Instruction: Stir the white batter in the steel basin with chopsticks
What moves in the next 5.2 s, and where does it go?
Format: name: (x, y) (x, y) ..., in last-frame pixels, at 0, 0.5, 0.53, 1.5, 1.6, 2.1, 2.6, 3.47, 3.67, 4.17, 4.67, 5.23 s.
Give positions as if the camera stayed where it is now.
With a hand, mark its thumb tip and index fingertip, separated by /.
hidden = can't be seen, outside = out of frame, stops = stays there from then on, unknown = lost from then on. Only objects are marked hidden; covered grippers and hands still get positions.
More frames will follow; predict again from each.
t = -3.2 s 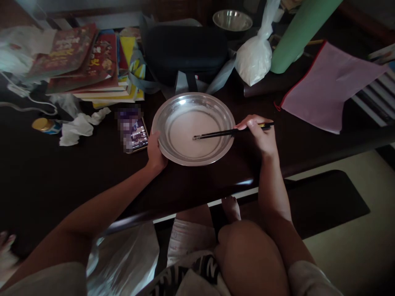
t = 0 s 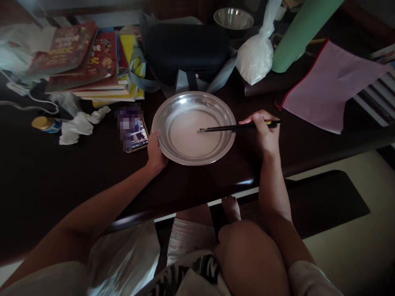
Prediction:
pair of black chopsticks: (239, 127) (232, 129) (233, 127) (232, 128) (236, 125) (233, 130) (236, 125) (231, 130) (238, 128) (231, 128) (233, 123) (231, 127)
right hand: (250, 115)/(241, 125) (244, 119)/(238, 127) (245, 118)/(239, 126) (246, 118)/(238, 127) (248, 117)/(240, 127) (247, 118)/(238, 128) (248, 117)/(240, 127) (243, 121)/(236, 129) (251, 115)/(241, 126) (243, 120)/(237, 126) (253, 109)/(240, 117) (250, 107)/(238, 117)

